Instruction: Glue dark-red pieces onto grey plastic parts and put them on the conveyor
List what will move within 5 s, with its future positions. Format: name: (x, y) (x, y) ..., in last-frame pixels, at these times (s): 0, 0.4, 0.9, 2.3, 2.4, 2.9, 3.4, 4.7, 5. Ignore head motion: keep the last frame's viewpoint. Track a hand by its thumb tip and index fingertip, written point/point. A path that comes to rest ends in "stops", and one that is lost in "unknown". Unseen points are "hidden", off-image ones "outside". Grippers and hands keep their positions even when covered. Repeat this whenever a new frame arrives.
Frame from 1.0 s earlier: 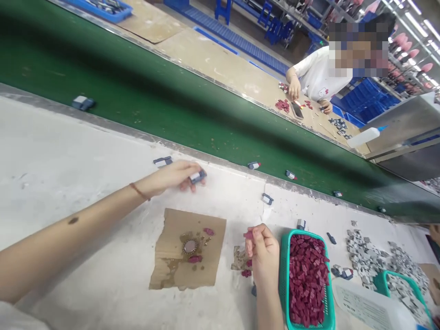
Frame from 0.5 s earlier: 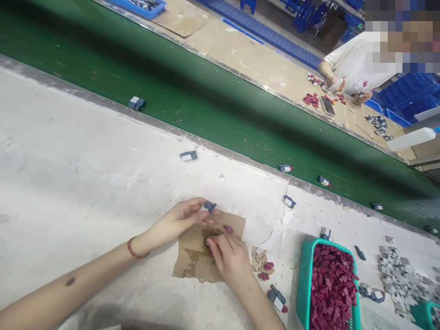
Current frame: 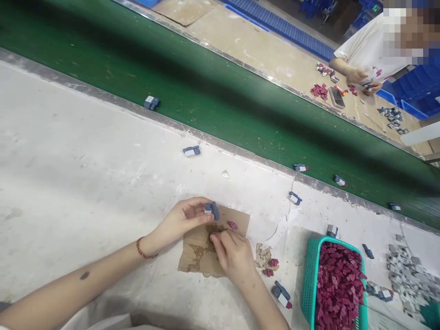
grey plastic part: (212, 211) (215, 218) (216, 228) (247, 178) (252, 166) (366, 198) stops
grey plastic part: (151, 103) (151, 103) (151, 103) (151, 103) (151, 103) (201, 124) (232, 137) (211, 210) (211, 219)
dark-red piece: (248, 234) (233, 230) (229, 231) (263, 182) (265, 169) (284, 160) stops
dark-red piece: hidden hidden hidden hidden hidden (320, 274) (244, 240) (215, 238) (233, 235)
left hand: (216, 216)/(215, 209) (220, 228)/(225, 213) (222, 237)/(227, 227) (244, 179)/(244, 170) (252, 166)/(251, 158) (233, 139)/(235, 132) (232, 141)/(231, 140) (216, 214)/(220, 212) (213, 219)/(221, 210)
right hand: (217, 235)/(215, 248) (241, 223)/(236, 233) (236, 227)/(229, 234) (338, 278)/(327, 271) (336, 278)/(327, 273) (326, 279)/(318, 263) (245, 239)/(248, 240) (219, 238)/(214, 245) (237, 233)/(236, 234)

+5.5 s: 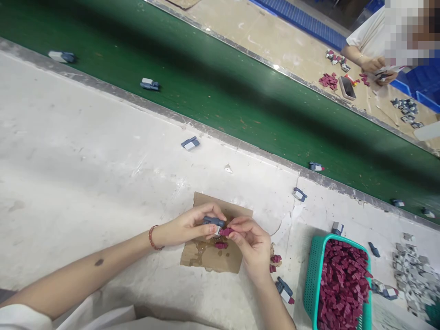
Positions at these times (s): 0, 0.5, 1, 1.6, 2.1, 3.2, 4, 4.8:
grey plastic part: (214, 225) (218, 226) (220, 234) (249, 160) (355, 175) stops
grey plastic part: (149, 84) (149, 84) (149, 84) (149, 84) hidden (210, 206) (218, 222) (223, 227)
dark-red piece: (225, 232) (229, 230) (232, 238) (257, 161) (363, 177) stops
dark-red piece: hidden hidden hidden hidden hidden (216, 242) (240, 227) (233, 229)
left hand: (221, 228)/(222, 223) (221, 236)/(229, 220) (218, 238)/(227, 226) (246, 159)/(245, 150) (222, 123)/(226, 111) (220, 202)/(224, 192) (223, 225)/(222, 216) (224, 229)/(222, 225)
right hand: (232, 231)/(231, 232) (232, 230)/(231, 231) (233, 236)/(230, 239) (334, 261)/(326, 258) (336, 262)/(336, 264) (222, 238)/(212, 240) (242, 225)/(242, 224) (233, 229)/(229, 229)

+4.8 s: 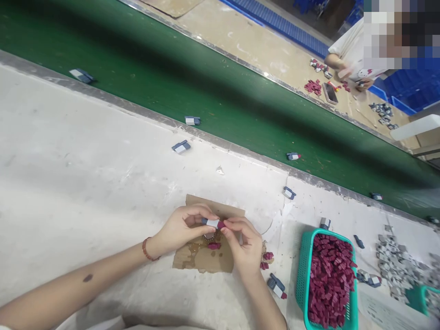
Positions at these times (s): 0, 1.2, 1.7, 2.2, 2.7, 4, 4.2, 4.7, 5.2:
grey plastic part: (211, 223) (340, 172) stops
grey plastic part: (192, 121) hidden (220, 147) (195, 199) (196, 213) (212, 231) (220, 234) (251, 172) (262, 145)
grey plastic part: (81, 76) (81, 76) (81, 76) (81, 76) (81, 76) (81, 76) (81, 76) (81, 76) (229, 138)
dark-red piece: (221, 225) (342, 169) stops
dark-red piece: hidden (330, 271) (228, 237) (200, 235) (202, 235) (221, 232) (232, 235) (263, 175) (270, 150)
left hand: (214, 228)/(213, 223) (237, 135)/(239, 127) (225, 136)/(226, 146) (206, 201)/(203, 192) (204, 219)/(213, 204) (210, 229)/(202, 244) (213, 231)/(200, 250) (242, 169)/(242, 162) (233, 142)/(237, 136)
right hand: (223, 227)/(219, 227) (326, 271)/(321, 264) (229, 232)/(224, 235) (210, 233)/(204, 241) (211, 232)/(206, 239) (218, 230)/(218, 233) (218, 233)/(216, 235) (326, 261)/(317, 256) (324, 259)/(319, 251)

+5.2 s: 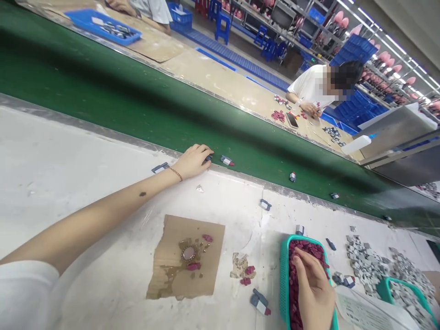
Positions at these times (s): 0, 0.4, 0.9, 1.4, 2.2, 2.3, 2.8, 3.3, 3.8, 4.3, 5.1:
grey plastic part: (208, 158) (199, 175) (175, 218) (176, 222) (178, 236) (179, 236) (188, 242) (216, 169) (231, 159) stops
grey plastic part: (265, 204) (265, 204) (265, 204) (265, 204) (265, 204) (265, 204) (265, 204) (265, 204) (265, 204) (252, 201) (182, 216)
dark-red piece: (294, 258) (211, 241) (180, 247) (185, 241) (186, 236) (187, 236) (197, 241) (227, 172) (238, 161) stops
dark-red piece: hidden hidden hidden hidden hidden hidden hidden hidden hidden (292, 277) (205, 242)
left hand: (211, 161)/(215, 156) (201, 166)/(205, 176) (183, 222)/(183, 215) (184, 227)/(186, 228) (187, 238)/(184, 259) (188, 239)/(184, 258) (192, 248)/(190, 260) (216, 168)/(213, 161) (258, 202)/(262, 195) (251, 201)/(253, 205) (188, 218)/(188, 216)
right hand: (294, 258)/(292, 252) (217, 243)/(214, 241) (195, 252)/(181, 252) (196, 249)/(187, 251) (197, 249)/(186, 248) (197, 249)/(187, 248) (199, 249)/(194, 252) (295, 273)/(291, 271) (294, 275)/(290, 279) (296, 280)/(290, 277) (207, 241)/(206, 238)

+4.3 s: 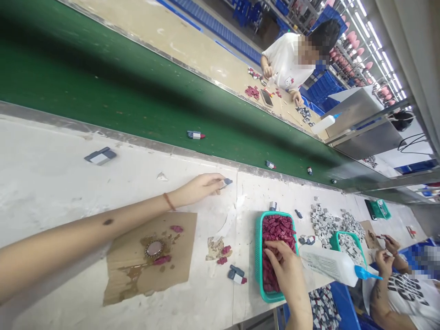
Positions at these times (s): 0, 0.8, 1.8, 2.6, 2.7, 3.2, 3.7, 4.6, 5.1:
grey plastic part: (226, 182) (131, 208) (125, 210) (122, 209) (121, 211) (121, 212) (127, 230) (144, 240) (164, 159)
dark-red piece: (265, 246) (138, 233) (138, 224) (118, 239) (118, 238) (127, 231) (128, 225) (151, 233) (176, 159)
left hand: (223, 182)/(227, 186) (143, 210)/(146, 206) (143, 215)/(146, 207) (144, 218)/(145, 204) (144, 217)/(148, 204) (142, 217)/(157, 213) (149, 236)/(163, 234) (153, 250)/(166, 245) (173, 159)/(174, 156)
right hand: (269, 247)/(264, 246) (174, 230)/(174, 227) (167, 231)/(168, 226) (152, 239)/(152, 254) (152, 239)/(151, 253) (161, 231)/(160, 240) (167, 226)/(167, 230) (159, 240)/(156, 247) (267, 244)/(260, 241)

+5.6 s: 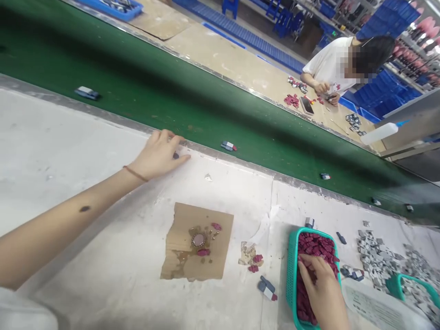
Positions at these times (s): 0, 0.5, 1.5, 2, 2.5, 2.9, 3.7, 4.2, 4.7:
grey plastic part: (176, 155) (181, 181) (176, 194) (184, 205) (188, 210) (191, 215) (218, 170) (247, 151) (247, 151)
grey plastic part: (87, 93) (87, 93) (87, 93) (87, 93) (87, 93) (87, 93) (87, 93) (205, 137) (201, 168)
dark-red piece: hidden (241, 234) (189, 233) (209, 220) (204, 218) (202, 218) (226, 171) (253, 153) (253, 153)
dark-red piece: hidden hidden hidden hidden hidden hidden hidden (299, 250) (230, 231)
left hand: (190, 154)/(185, 143) (194, 181)/(189, 178) (198, 209)/(198, 205) (202, 222)/(202, 217) (201, 228)/(200, 222) (203, 230)/(203, 225) (221, 172)/(220, 167) (208, 144)/(214, 137) (208, 172)/(205, 167)
right hand: (300, 261)/(296, 260) (245, 230)/(243, 230) (200, 235)/(197, 249) (221, 221)/(220, 227) (216, 219)/(216, 230) (212, 221)/(212, 230) (303, 259)/(296, 253) (298, 255)/(295, 249) (230, 233)/(229, 228)

